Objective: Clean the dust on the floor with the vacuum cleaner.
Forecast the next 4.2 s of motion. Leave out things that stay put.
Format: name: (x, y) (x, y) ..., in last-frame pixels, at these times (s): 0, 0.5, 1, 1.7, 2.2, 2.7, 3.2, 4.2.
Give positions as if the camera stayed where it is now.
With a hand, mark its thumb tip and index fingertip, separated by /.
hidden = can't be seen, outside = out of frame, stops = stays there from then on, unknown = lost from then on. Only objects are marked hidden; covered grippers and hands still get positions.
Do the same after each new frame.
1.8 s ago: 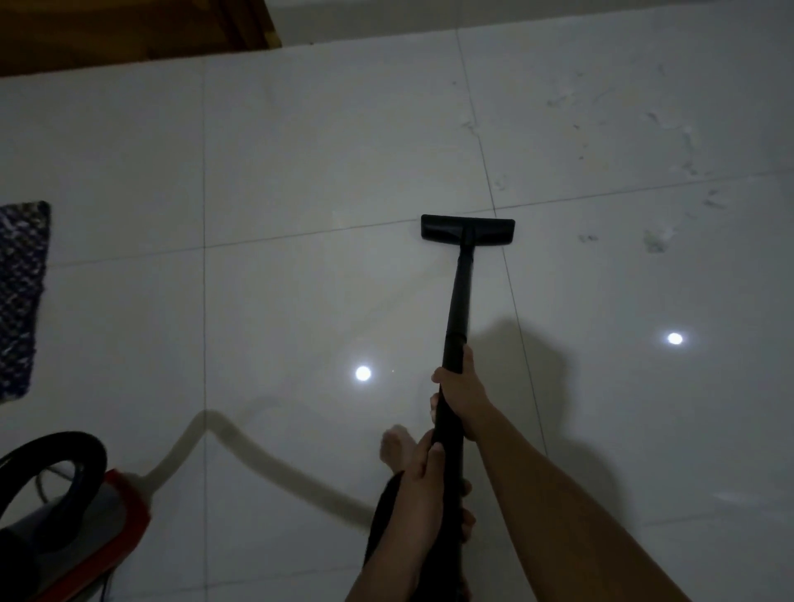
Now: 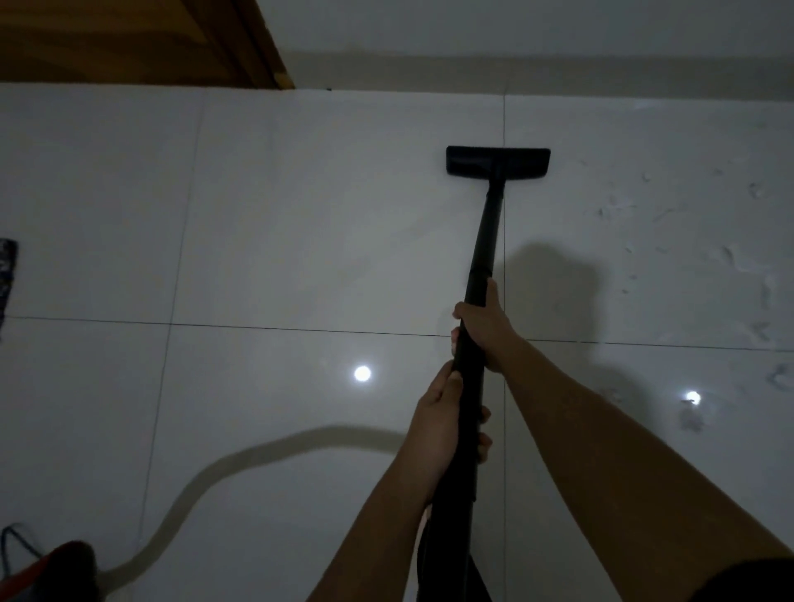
black vacuum wand with hose and floor nozzle: (476, 295) (394, 444) (394, 578) (656, 461) (703, 335) (667, 209) (729, 165) (712, 167)
left hand: (464, 372)/(484, 367) (359, 583)/(391, 590) outside outside (743, 444)/(761, 432) (696, 265)/(708, 256) (770, 212)/(769, 209) (764, 220)/(778, 211)
right hand: (452, 316)/(478, 280) (373, 459)/(405, 407) (369, 585)/(409, 513) (594, 474)/(621, 421) (646, 364)/(665, 320) (620, 243)/(636, 211) (675, 201)/(692, 175) (660, 204)/(670, 174)

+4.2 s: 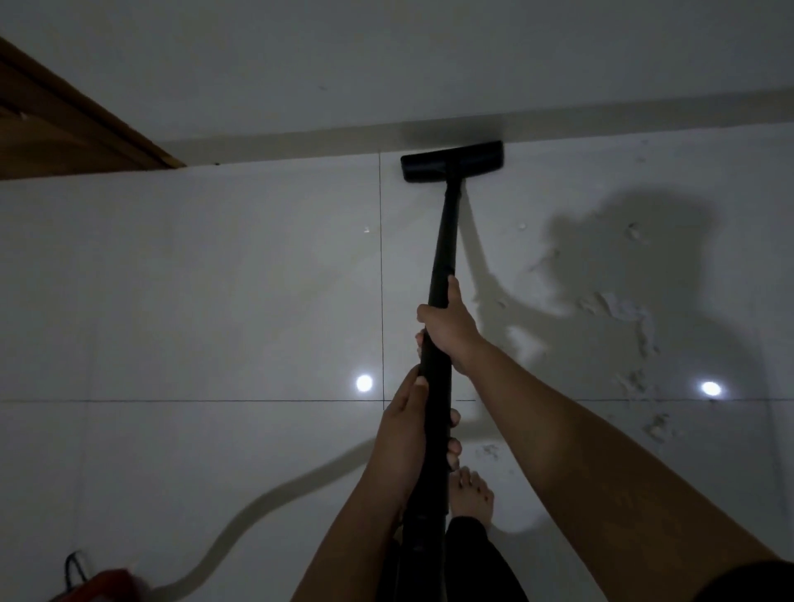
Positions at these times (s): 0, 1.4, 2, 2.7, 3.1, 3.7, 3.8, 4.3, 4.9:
black vacuum wand with hose and floor nozzle: (439, 292) (470, 492) (463, 586) outside outside outside outside outside outside
left hand: (430, 373)/(453, 359) outside outside outside outside outside outside outside outside
right hand: (420, 316)/(448, 274) (443, 489)/(479, 442) (435, 575)/(474, 517) outside outside outside outside outside outside

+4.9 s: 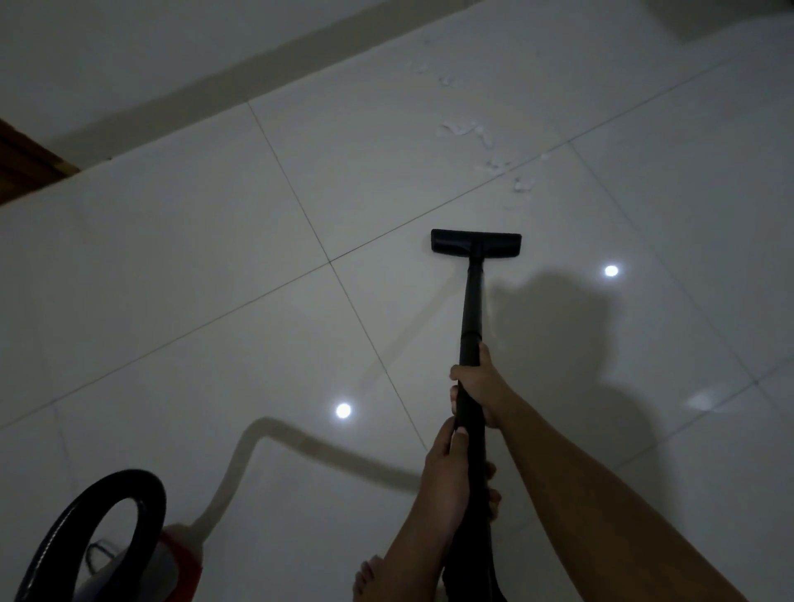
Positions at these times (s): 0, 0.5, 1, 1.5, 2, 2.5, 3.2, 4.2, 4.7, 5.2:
black vacuum wand with hose and floor nozzle: (470, 351) (519, 262) (519, 201) (488, 217) (444, 157) (446, 95) (444, 41) (506, 48) (439, 49) (423, 48)
left hand: (464, 428)/(484, 415) (521, 313)/(530, 308) (517, 239)/(522, 240) (496, 259)/(513, 247) (443, 187)/(453, 184) (450, 112)/(456, 114) (443, 50)/(452, 50) (506, 53)/(512, 59) (446, 61)/(452, 58) (428, 61)/(441, 51)
right hand: (448, 379)/(468, 343) (498, 295)/(513, 265) (502, 238)/(518, 211) (474, 254)/(488, 224) (434, 197)/(448, 173) (438, 133)/(450, 112) (435, 74)/(448, 57) (492, 87)/(501, 75) (430, 86)/(439, 72) (416, 87)/(427, 72)

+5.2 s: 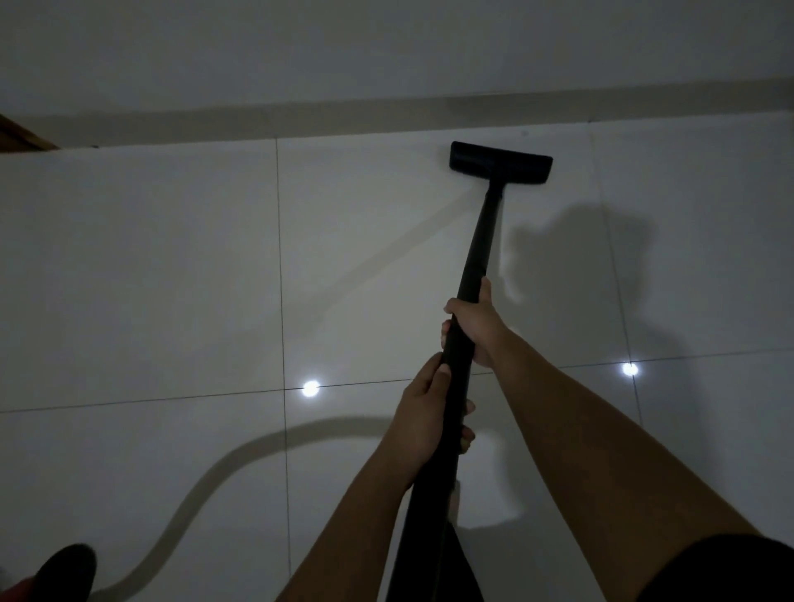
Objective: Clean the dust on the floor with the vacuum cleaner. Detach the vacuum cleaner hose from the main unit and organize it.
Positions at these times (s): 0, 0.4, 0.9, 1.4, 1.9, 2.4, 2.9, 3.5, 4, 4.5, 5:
black vacuum wand with hose and floor nozzle: (469, 288) (407, 382) (169, 560) (120, 548) (10, 593) outside outside outside outside outside outside
left hand: (448, 363)/(474, 356) (367, 477)/(381, 455) outside/(136, 561) outside/(27, 511) outside outside outside outside outside outside outside
right hand: (444, 312)/(474, 278) (385, 392)/(423, 356) (202, 534)/(236, 483) (129, 567)/(121, 516) (120, 539)/(115, 492) outside outside outside outside outside outside

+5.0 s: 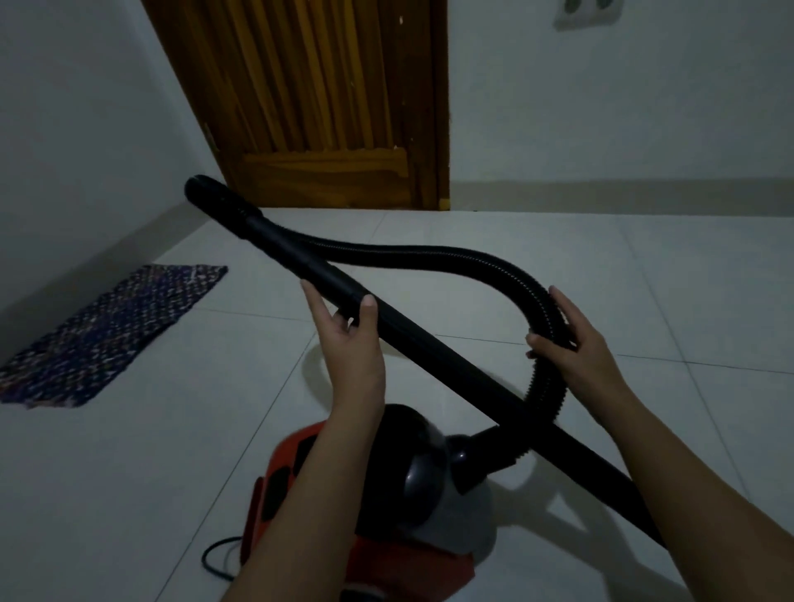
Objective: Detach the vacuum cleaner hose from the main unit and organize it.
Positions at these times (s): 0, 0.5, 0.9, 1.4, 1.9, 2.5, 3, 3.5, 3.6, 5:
red canister vacuum cleaner: (387, 503) (387, 503) (387, 503) (387, 503) (387, 503) (387, 503) (387, 503) (387, 503) (387, 503) outside
black vacuum wand with hose and floor nozzle: (422, 348) (486, 336) (479, 322) (462, 296) (442, 294) (424, 295) (425, 297) (424, 294) (426, 294) outside
left hand: (377, 295)/(310, 268) (453, 286)/(388, 252) (449, 283)/(389, 249) (289, 379)/(281, 357) (290, 482)/(271, 465) (294, 478)/(276, 462) (296, 477)/(274, 462) (294, 463)/(275, 437) (300, 440)/(287, 408) outside
right hand: (526, 337)/(545, 285) (483, 383)/(559, 281) (493, 367)/(538, 273) (492, 353)/(522, 263) (470, 348)/(496, 259) (454, 347)/(473, 259) (449, 345)/(477, 260) (449, 345)/(479, 260) (449, 347)/(479, 261) outside

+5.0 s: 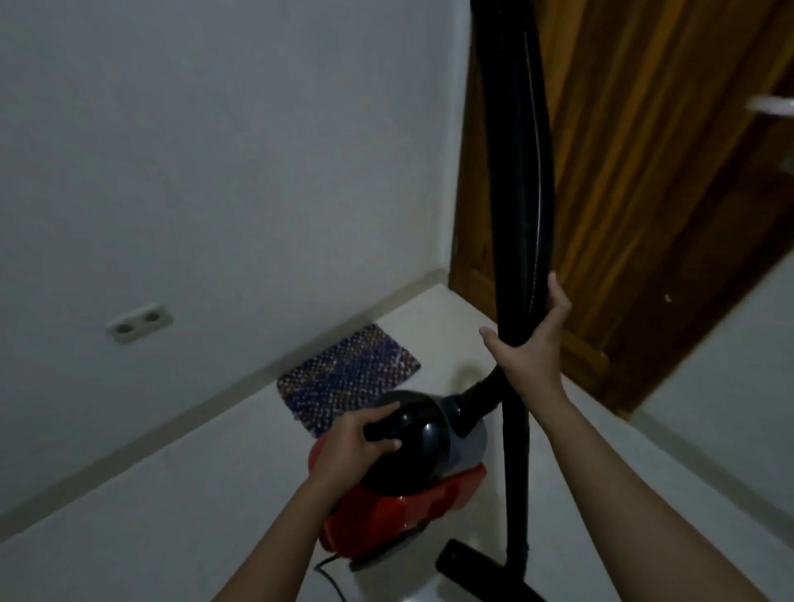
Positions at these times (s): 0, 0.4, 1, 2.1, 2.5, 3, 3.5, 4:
red canister vacuum cleaner: (399, 474) (345, 359) (322, 323) (324, 371) stops
black vacuum wand with hose and floor nozzle: (515, 285) (399, 201) (352, 217) (334, 274) (339, 280) (349, 281) (345, 289) (346, 292)
left hand: (398, 442)/(397, 397) (341, 324)/(338, 300) (320, 299)/(314, 286) (317, 353)/(311, 340) (322, 351)/(316, 340) (326, 347)/(321, 337) stops
right hand: (477, 326)/(541, 270) (390, 244)/(422, 204) (344, 241)/(358, 218) (335, 306)/(343, 284) (338, 304)/(349, 284) (351, 298)/(355, 282) (348, 306)/(349, 291) (349, 308)/(350, 294)

